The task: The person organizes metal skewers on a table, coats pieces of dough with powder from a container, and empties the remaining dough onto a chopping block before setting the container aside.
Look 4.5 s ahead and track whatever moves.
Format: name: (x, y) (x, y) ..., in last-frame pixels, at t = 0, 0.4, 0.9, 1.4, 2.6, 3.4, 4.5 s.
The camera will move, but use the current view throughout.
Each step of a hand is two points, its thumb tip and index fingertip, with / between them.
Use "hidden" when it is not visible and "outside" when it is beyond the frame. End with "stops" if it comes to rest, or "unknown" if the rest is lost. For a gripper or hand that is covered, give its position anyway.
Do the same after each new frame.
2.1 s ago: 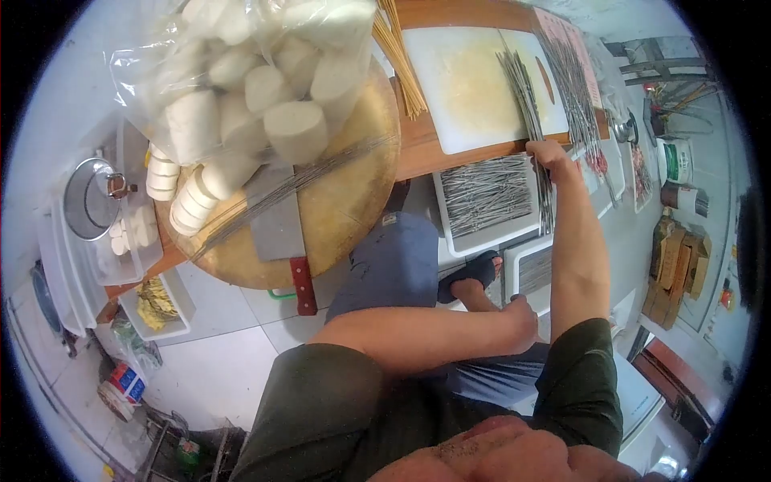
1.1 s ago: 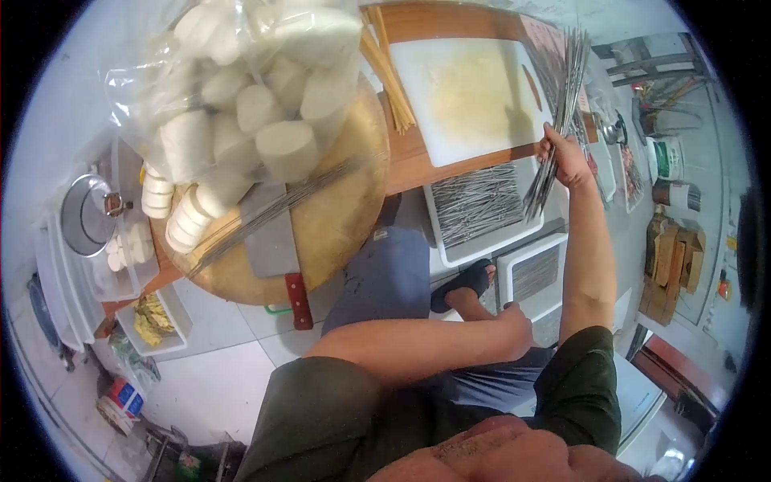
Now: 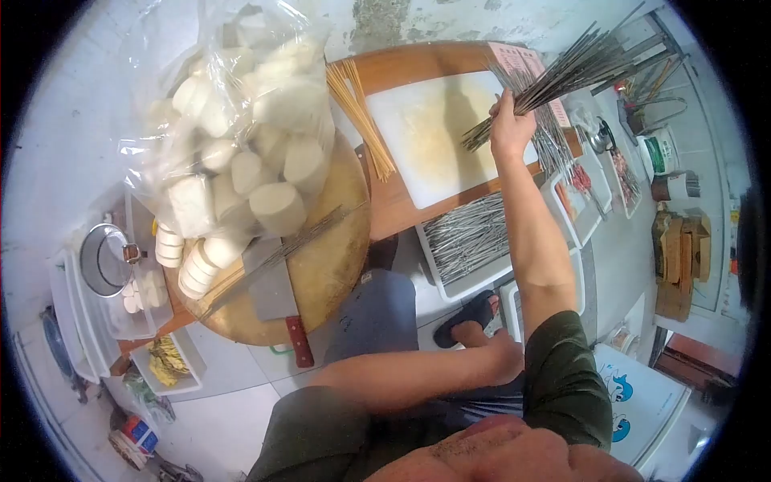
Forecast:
thick bundle of flat metal skewers: (538, 93) (525, 99) (521, 105) (515, 115) (520, 272) (475, 253) hidden
left hand: (499, 366)/(501, 362) (499, 368)/(505, 362) (507, 370)/(520, 356) (511, 372)/(525, 358) (486, 397)/(488, 389) (482, 396)/(479, 390) (338, 426)/(336, 419)
right hand: (505, 92)/(502, 101) (494, 101)/(493, 105) (489, 106)/(493, 107) (484, 112)/(490, 112) (516, 262)/(513, 273) (480, 244)/(485, 250) (594, 364)/(588, 364)

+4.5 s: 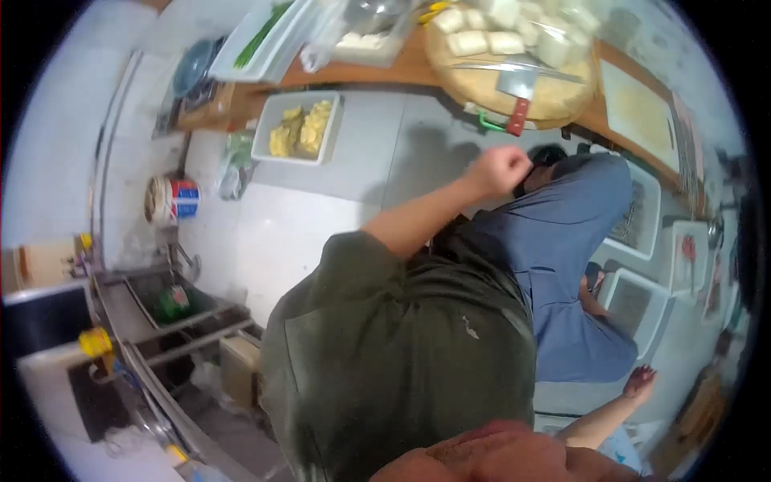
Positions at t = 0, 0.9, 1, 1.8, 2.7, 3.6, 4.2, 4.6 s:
white tub of flat metal skewers: (635, 214) (635, 214) (635, 214) (629, 205) (550, 187) (485, 148) (393, 128) (389, 121)
left hand: (526, 172)/(522, 172) (501, 193)/(498, 187) (513, 194)/(510, 189) (586, 192)/(575, 185) (478, 177)/(479, 169) (514, 216)/(515, 210) (390, 192)/(391, 187) (515, 163)/(516, 162)
right hand: (656, 371)/(651, 368) (650, 396)/(647, 391) (642, 403)/(640, 399) (609, 412)/(607, 410) (583, 426)/(577, 420) (600, 415)/(587, 409) (597, 414)/(592, 417) (613, 403)/(609, 406)

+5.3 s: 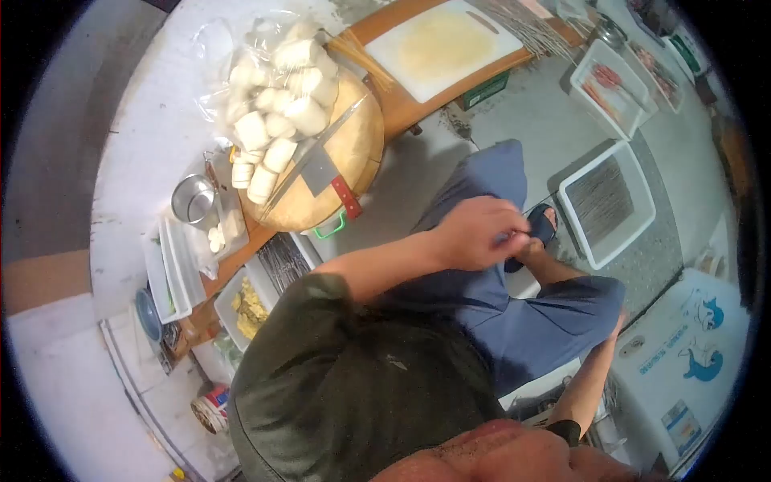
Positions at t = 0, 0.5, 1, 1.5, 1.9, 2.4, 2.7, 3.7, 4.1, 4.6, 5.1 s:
white tub of thin metal skewers: (606, 202) (606, 202) (607, 200) (570, 176) (564, 128) (563, 120) stops
small dark wooden stool: hidden hidden hidden hidden (517, 221) hidden hidden hidden hidden (460, 286) (445, 251)
left hand: (519, 239)/(521, 231) (582, 219)/(584, 205) (558, 178)/(560, 155) (550, 210)/(556, 187) (534, 196)/(529, 179) (475, 272)/(471, 265) (482, 283)/(477, 276) (460, 366)/(450, 360) (466, 296)/(464, 292) (481, 310)/(477, 310) (479, 244)/(475, 250)
right hand: (612, 297)/(604, 290) (593, 170)/(605, 178) (576, 179)/(584, 179) (552, 204)/(551, 190) (544, 152)/(552, 134) (627, 242)/(624, 237) (587, 279)/(586, 287) (588, 279)/(588, 279) (579, 230)/(590, 211) (542, 213)/(551, 194) (491, 106)/(505, 101)

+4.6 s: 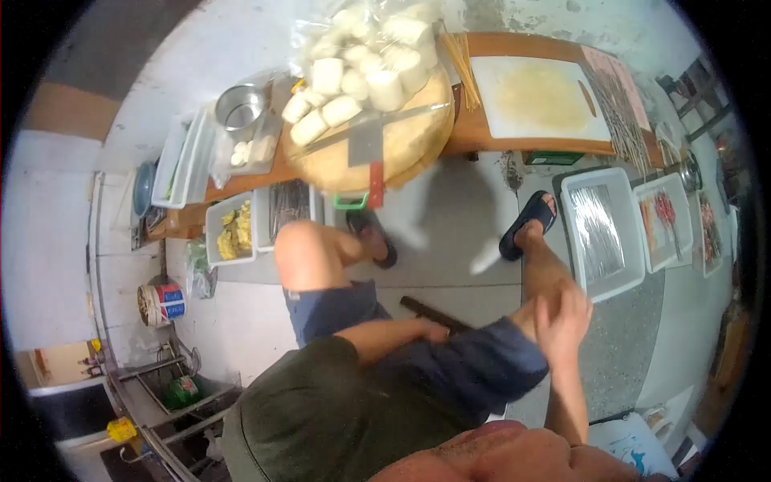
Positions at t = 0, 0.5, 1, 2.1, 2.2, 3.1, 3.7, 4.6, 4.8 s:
metal strainer with wooden handle: (240, 110) (240, 110) (240, 110) (240, 110) (240, 110) (175, 131) (271, 215) (277, 211) (277, 211)
small dark wooden stool: (435, 316) (441, 279) hidden (440, 257) stops
left hand: (441, 347)/(437, 345) (472, 289)/(466, 292) (470, 296)/(465, 296) (252, 94)/(270, 87) (250, 81)/(264, 76) (199, 190)/(204, 184) (279, 272)/(279, 271) (266, 141)/(265, 139) (320, 117)/(322, 114)
right hand: (545, 299)/(562, 287) (556, 181)/(571, 184) (573, 202)/(582, 198) (572, 162)/(581, 167) (573, 162)/(583, 167) (574, 161)/(580, 164) (558, 151)/(568, 156) (559, 151)/(569, 156) (565, 154)/(574, 158)

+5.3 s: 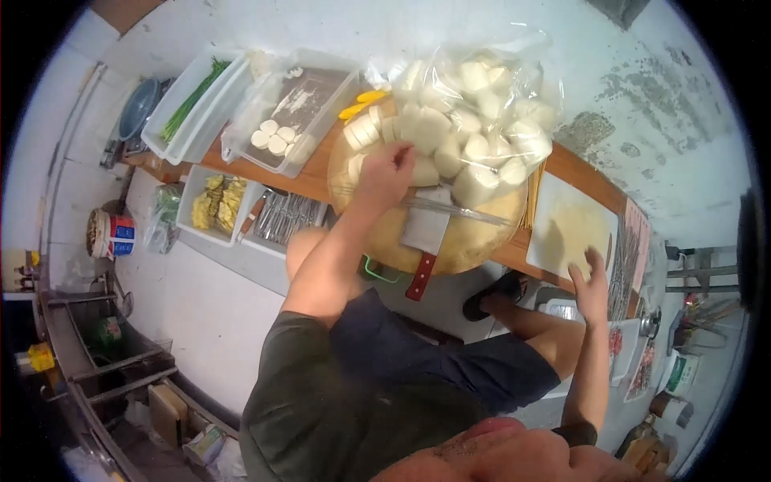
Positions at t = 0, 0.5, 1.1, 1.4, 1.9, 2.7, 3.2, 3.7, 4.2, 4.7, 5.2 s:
clear plastic bag of dough buns: (476, 120) (476, 120) (460, 110) (480, 116) (590, 138) (606, 202) (600, 202) stops
small bundle of thin metal skewers: (440, 207) (440, 207) (440, 207) (440, 207) (440, 207) (440, 207) (440, 207) (430, 198) (449, 188) (506, 257) (542, 236)
left hand: (416, 153)/(414, 146) (425, 137)/(425, 139) (435, 143)/(433, 144) (430, 137)/(429, 137) (375, 106)/(377, 102) (410, 144)/(409, 139) (413, 208)/(418, 192) (410, 202)/(411, 196) (419, 204)/(415, 198) (518, 285)/(513, 288) (485, 267)/(489, 265)
right hand: (574, 266)/(591, 249) (509, 62)/(526, 54) outside outside unknown

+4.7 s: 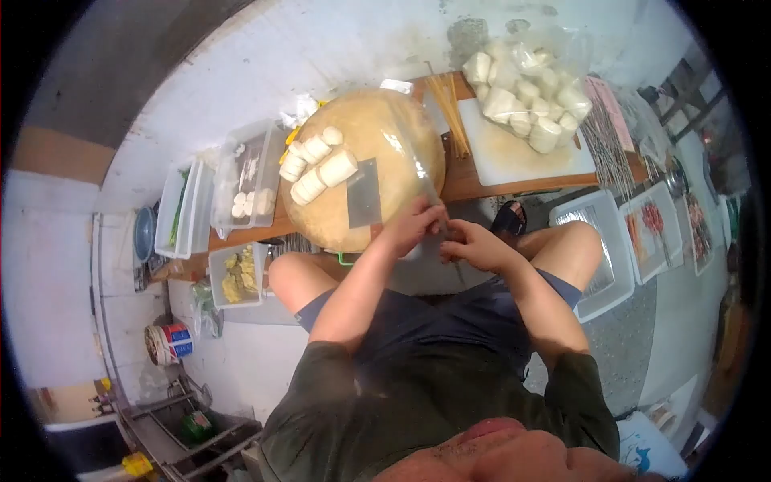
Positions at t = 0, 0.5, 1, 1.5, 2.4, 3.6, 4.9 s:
small bundle of thin metal skewers: (428, 190) (480, 155) (504, 151) (506, 144) (512, 143) stops
clear container with powder and dough slices: (249, 177) (249, 177) (249, 177) (249, 177) (243, 188) (262, 205) (255, 204)
left hand: (442, 206)/(443, 212) (405, 209)/(413, 205) (315, 236)/(316, 234) (268, 285)/(271, 287) (253, 226)/(260, 233) (246, 208)/(245, 207) (276, 200)/(274, 202)
right hand: (444, 241)/(440, 234) (488, 182)/(489, 187) (509, 166)/(514, 172) (520, 171)/(522, 171) (578, 193)/(586, 191) (570, 189)/(579, 192) (569, 191)/(576, 193)

